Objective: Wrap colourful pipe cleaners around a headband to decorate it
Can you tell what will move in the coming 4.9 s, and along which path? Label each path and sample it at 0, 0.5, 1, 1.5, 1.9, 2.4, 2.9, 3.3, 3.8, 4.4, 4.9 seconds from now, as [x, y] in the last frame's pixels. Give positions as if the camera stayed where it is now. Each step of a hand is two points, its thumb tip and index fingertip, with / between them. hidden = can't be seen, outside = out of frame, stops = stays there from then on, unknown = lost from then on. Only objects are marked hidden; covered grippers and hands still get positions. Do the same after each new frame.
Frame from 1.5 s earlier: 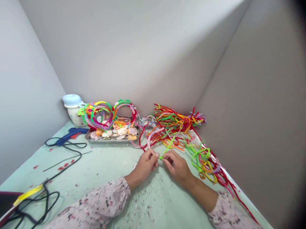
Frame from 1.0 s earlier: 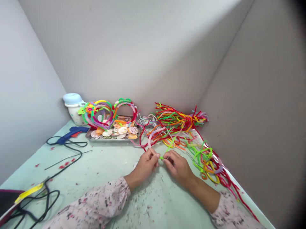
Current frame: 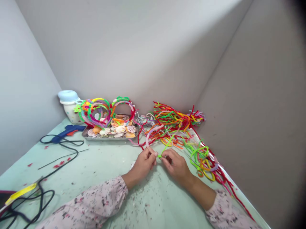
lime green pipe cleaner: [167, 146] [167, 146] [167, 146] [167, 145] [166, 142] [167, 144] [167, 145] [167, 144] [167, 144] [165, 146] [162, 154]

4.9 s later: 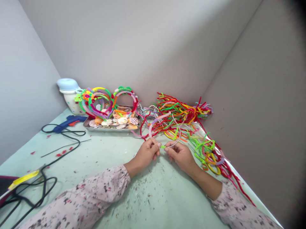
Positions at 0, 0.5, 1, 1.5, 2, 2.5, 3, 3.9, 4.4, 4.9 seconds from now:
headband partly wrapped in pale pink: [151, 132] [150, 132] [151, 132] [151, 133] [151, 133] [147, 131] [145, 130] [150, 134] stops
lime green pipe cleaner: [166, 146] [165, 146] [164, 146] [164, 147] [164, 146] [168, 143] [169, 143] [178, 153] stops
left hand: [162, 143]/[158, 148] [162, 143]/[159, 148] [162, 144]/[159, 148] [162, 143]/[159, 148] [162, 143]/[159, 147] [160, 141]/[157, 146] [157, 138]/[156, 146] [160, 140]/[159, 148] stops

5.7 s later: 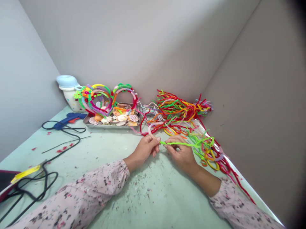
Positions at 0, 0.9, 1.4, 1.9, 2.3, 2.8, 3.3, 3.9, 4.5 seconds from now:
lime green pipe cleaner: [177, 144] [176, 140] [176, 140] [175, 139] [175, 140] [174, 137] stops

